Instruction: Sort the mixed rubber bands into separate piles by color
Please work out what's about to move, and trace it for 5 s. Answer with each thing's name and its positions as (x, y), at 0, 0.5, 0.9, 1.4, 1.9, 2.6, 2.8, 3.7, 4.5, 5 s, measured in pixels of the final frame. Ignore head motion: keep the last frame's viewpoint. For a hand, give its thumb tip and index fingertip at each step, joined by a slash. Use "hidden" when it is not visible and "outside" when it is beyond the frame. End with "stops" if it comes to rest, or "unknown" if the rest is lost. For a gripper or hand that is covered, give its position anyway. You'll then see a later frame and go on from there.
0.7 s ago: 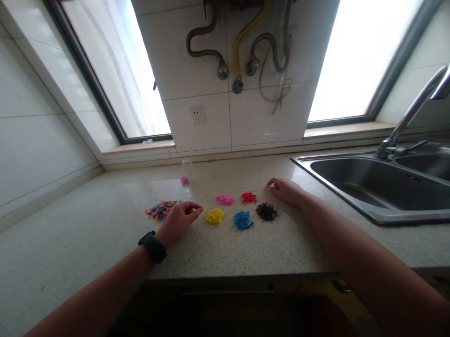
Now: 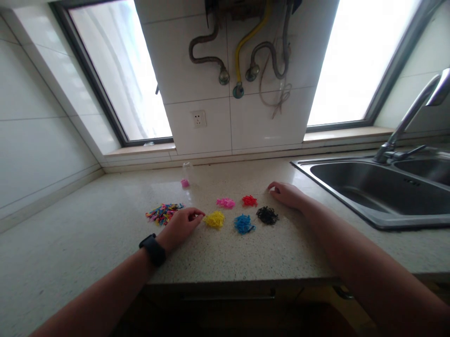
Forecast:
pink rubber band: hidden hidden hidden hidden hidden hidden hidden (194, 198) (246, 174) (242, 178)
left hand: (204, 216)/(205, 217) (203, 242)/(207, 243) (204, 246)/(209, 246) stops
right hand: (272, 192)/(269, 189) (275, 192)/(272, 191) (275, 192)/(273, 193) (246, 186)/(243, 186) (190, 203)/(190, 203) (185, 204)/(187, 203) (185, 202)/(187, 203) (196, 199)/(196, 199) (246, 177)/(248, 177) (242, 179)/(245, 179)

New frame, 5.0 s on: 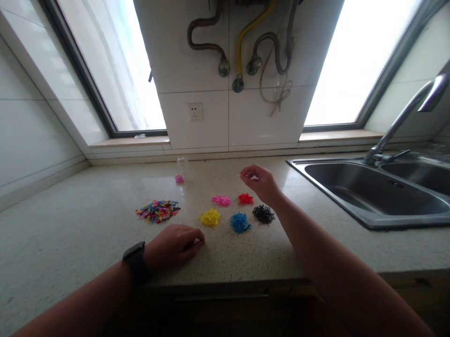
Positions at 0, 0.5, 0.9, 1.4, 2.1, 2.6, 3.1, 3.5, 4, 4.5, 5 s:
left hand: (198, 246)/(203, 246) (197, 245)/(203, 246) (198, 246)/(203, 246) (198, 246)/(203, 246) (199, 245)/(203, 245) (199, 245)/(203, 245) (191, 224)/(195, 224) (168, 202)/(172, 203) (173, 206)/(176, 204) stops
right hand: (240, 176)/(243, 177) (240, 178)/(243, 177) (238, 178)/(240, 178) (232, 197)/(221, 190) (239, 195)/(227, 189) (266, 179)/(261, 180) (269, 188)/(265, 189) stops

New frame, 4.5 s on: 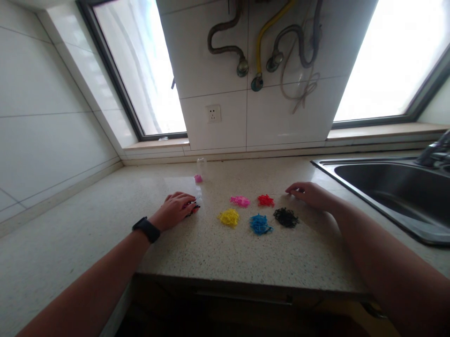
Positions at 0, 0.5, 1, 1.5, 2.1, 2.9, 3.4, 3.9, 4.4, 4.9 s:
blue rubber band: hidden hidden hidden hidden hidden hidden hidden hidden (183, 198) (206, 202)
left hand: (195, 204)/(198, 202) (193, 202)/(195, 200) (191, 203)/(193, 200) (188, 201)/(191, 201) (187, 202)/(187, 201) (187, 201)/(187, 196) (187, 200)/(189, 195) (187, 201)/(188, 197) (185, 202)/(183, 198) (205, 204)/(203, 200)

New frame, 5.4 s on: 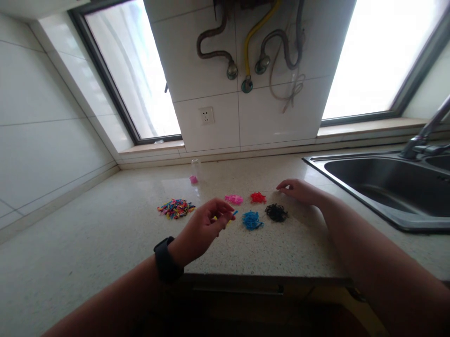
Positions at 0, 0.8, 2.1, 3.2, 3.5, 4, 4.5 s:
yellow rubber band: hidden hidden hidden (195, 210) (199, 208) (249, 186) (246, 183)
left hand: (232, 216)/(232, 214) (232, 219)/(239, 220) (188, 193)/(194, 196) (158, 190)/(164, 197) (159, 190)/(164, 197) (161, 192)/(165, 199) (163, 193)/(165, 200)
right hand: (282, 190)/(277, 190) (280, 191)/(278, 193) (280, 188)/(276, 189) (202, 214)/(197, 214) (207, 210)/(199, 210) (252, 187)/(250, 186) (251, 187)/(252, 184)

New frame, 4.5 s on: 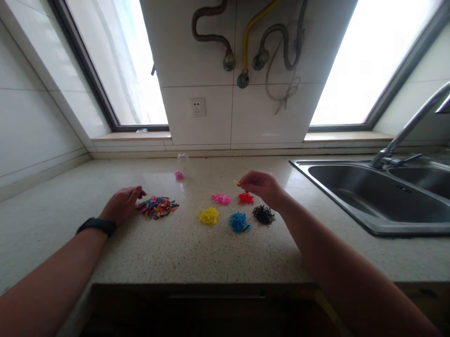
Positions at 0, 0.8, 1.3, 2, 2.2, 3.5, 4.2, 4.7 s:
right hand: (241, 187)/(242, 184) (241, 184)/(242, 182) (240, 182)/(241, 182) (242, 181)/(241, 181) (241, 182)/(241, 181) (240, 187)/(238, 185) (219, 218)/(204, 212) (220, 217)/(203, 214)

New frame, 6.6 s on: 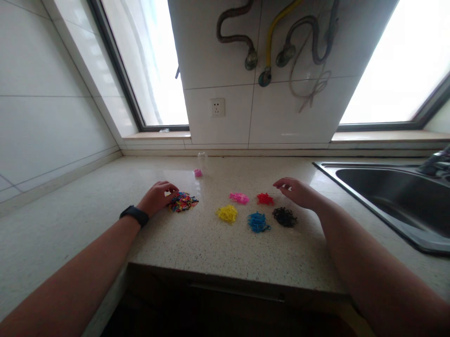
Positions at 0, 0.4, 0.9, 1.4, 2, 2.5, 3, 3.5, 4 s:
pink rubber band: (177, 193) (184, 187) (223, 202) (234, 206) (236, 206) hidden hidden hidden hidden
left hand: (179, 192)/(178, 193) (186, 185)/(185, 185) (219, 201)/(219, 200) (227, 208)/(227, 205) (229, 208)/(233, 203) (228, 205)/(236, 192) (239, 189)/(240, 193) (240, 191)/(238, 197) (241, 190)/(237, 197)

